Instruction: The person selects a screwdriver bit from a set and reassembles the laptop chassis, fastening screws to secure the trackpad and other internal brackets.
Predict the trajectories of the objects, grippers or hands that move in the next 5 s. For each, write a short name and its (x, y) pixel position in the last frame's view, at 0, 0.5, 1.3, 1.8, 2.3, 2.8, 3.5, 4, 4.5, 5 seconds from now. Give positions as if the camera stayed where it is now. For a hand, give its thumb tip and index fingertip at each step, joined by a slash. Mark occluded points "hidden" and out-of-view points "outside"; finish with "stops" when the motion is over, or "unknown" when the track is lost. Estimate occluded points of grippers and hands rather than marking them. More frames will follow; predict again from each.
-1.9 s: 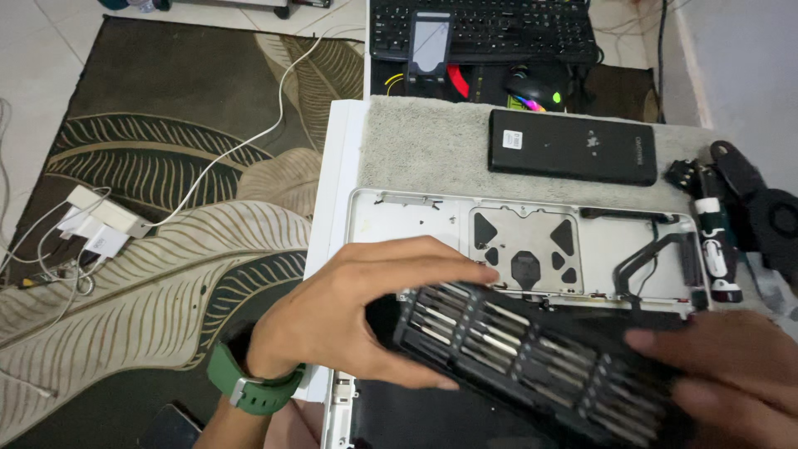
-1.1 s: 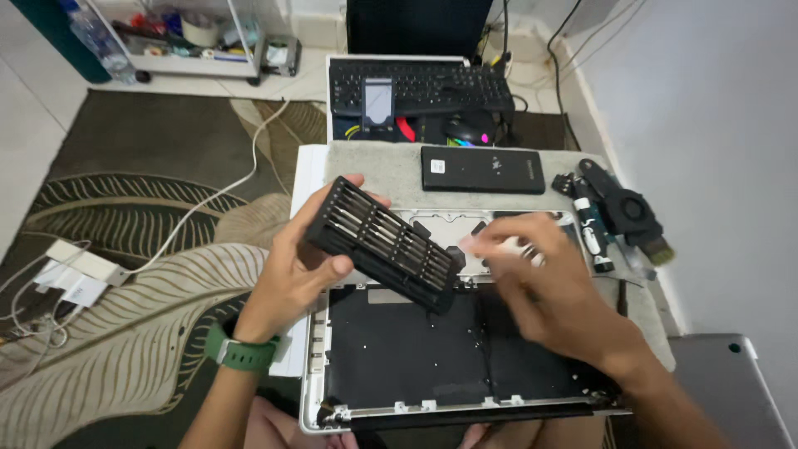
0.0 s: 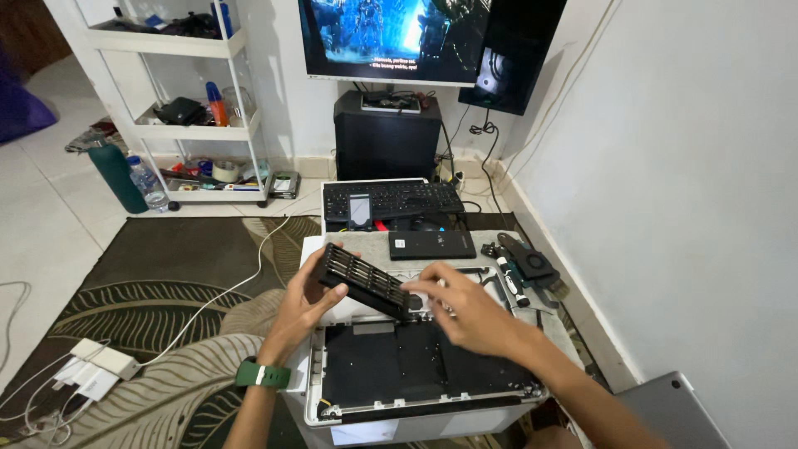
black screwdriver bit case: (364, 281) (357, 279) (357, 283) (354, 282) (346, 278) stops
left hand: (351, 288)/(342, 242) (351, 306)/(314, 273) (358, 313)/(320, 274) (356, 312)/(318, 274) (350, 305)/(310, 274) stops
right hand: (433, 304)/(402, 292) (461, 281)/(443, 275) (449, 287)/(434, 285) (441, 288)/(426, 285) (406, 300)/(384, 301) (397, 296)/(386, 300) (404, 294)/(395, 298) (405, 290)/(397, 286) (390, 259)/(376, 258) (406, 286)/(398, 290)

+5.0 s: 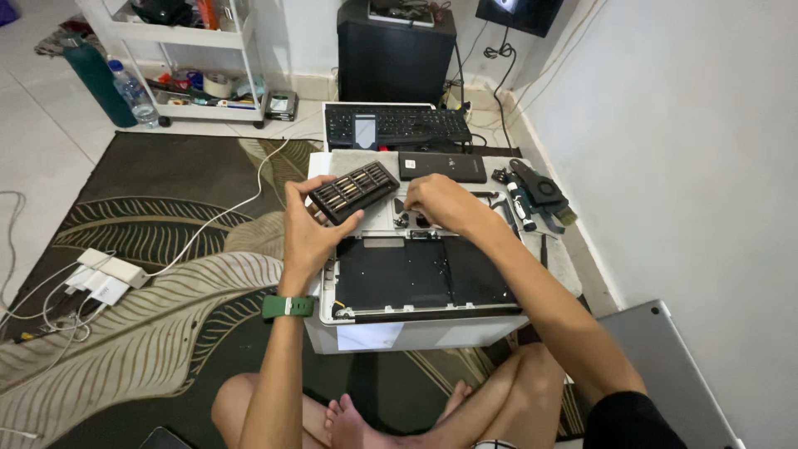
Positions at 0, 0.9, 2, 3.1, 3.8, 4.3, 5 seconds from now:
black screwdriver bit case: (354, 192) (349, 188) (331, 181) (320, 176) (332, 182) stops
left hand: (362, 216)/(316, 186) (360, 211)/(311, 187) (349, 201)/(295, 186) (342, 194)/(285, 184) (353, 202)/(296, 187) stops
right hand: (413, 207)/(405, 210) (392, 205)/(382, 203) (356, 226)/(352, 226) (348, 224)/(341, 225) (377, 175)/(370, 161) (395, 171)/(383, 166) (378, 216)/(378, 217)

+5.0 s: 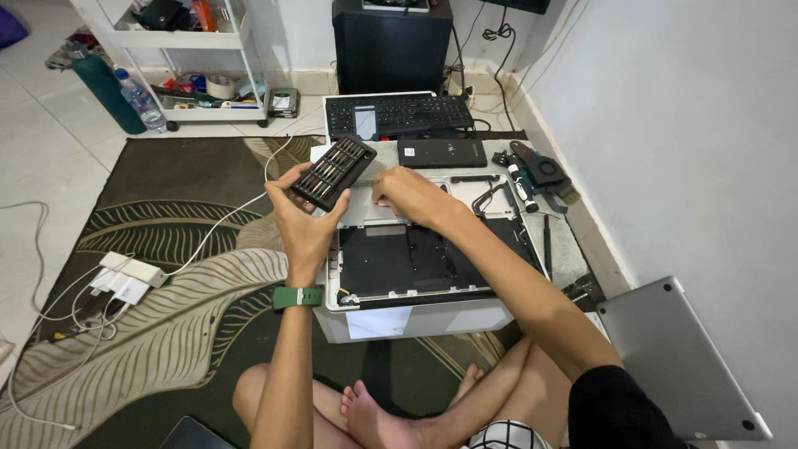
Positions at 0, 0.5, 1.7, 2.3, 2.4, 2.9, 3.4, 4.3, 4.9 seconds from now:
right hand: (381, 204)/(380, 205) (377, 207)/(374, 206) (388, 191)/(389, 188) (380, 183)/(381, 183) (381, 183)/(382, 183) (382, 164)/(391, 165) (384, 164)/(384, 161) (390, 182)/(388, 184) (389, 184)/(388, 187)

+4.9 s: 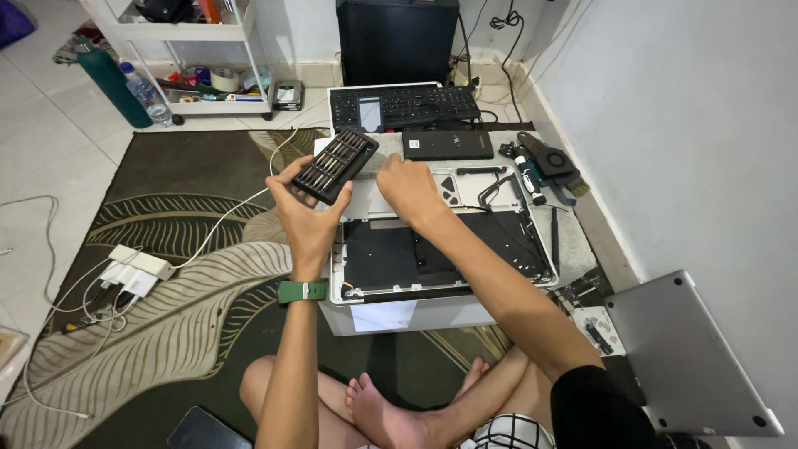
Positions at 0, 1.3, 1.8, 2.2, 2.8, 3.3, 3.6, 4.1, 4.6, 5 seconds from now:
right hand: (394, 177)/(393, 180) (396, 183)/(396, 181) (402, 183)/(397, 179) (399, 180)/(397, 182) (398, 183)/(398, 177) (386, 156)/(386, 157) (396, 157)/(387, 158) (385, 181)/(382, 179) (380, 180)/(381, 180) (375, 187)/(379, 186)

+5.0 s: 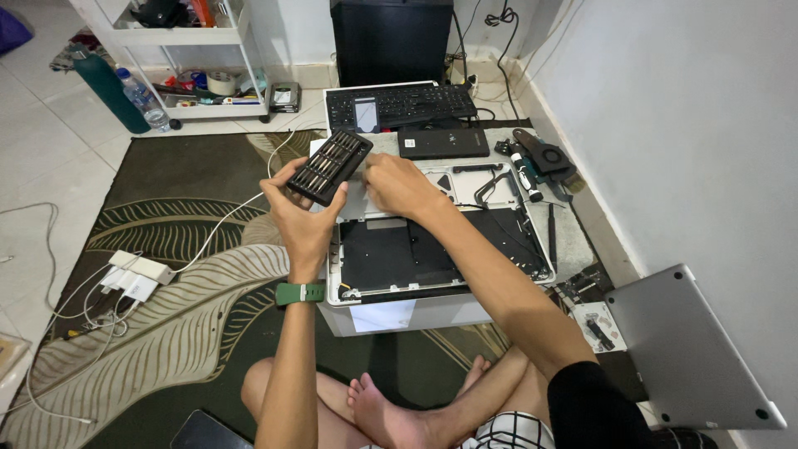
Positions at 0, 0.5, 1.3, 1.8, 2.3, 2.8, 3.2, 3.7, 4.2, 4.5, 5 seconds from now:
right hand: (371, 188)/(375, 186) (372, 189)/(376, 185) (382, 165)/(378, 153) (380, 192)/(376, 193) (379, 148)/(372, 143) (373, 176)/(373, 179) (376, 171)/(374, 177) (376, 169)/(373, 177) (377, 166)/(372, 176) (374, 165)/(371, 175) (375, 182)/(376, 180)

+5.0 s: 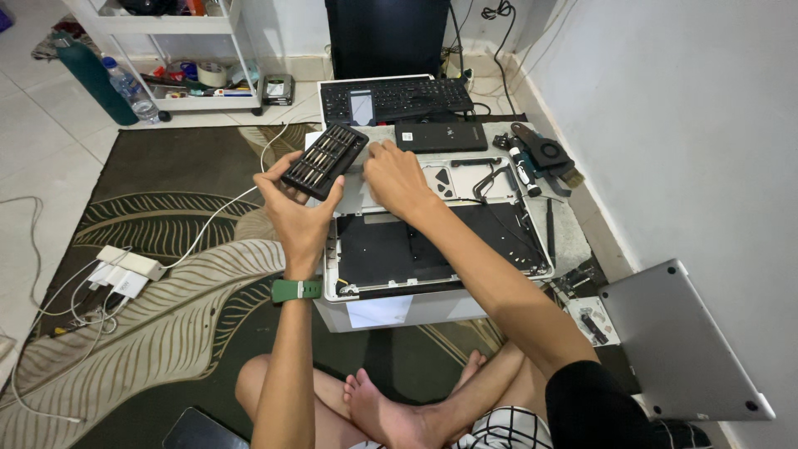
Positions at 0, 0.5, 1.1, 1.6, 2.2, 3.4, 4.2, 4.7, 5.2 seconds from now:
right hand: (373, 176)/(373, 174) (369, 172)/(377, 171) (363, 142)/(365, 140) (355, 174)/(352, 168) (358, 174)/(356, 174) (366, 179)/(358, 179) (359, 184)/(360, 179) (359, 181)/(357, 175) (357, 183)/(354, 175)

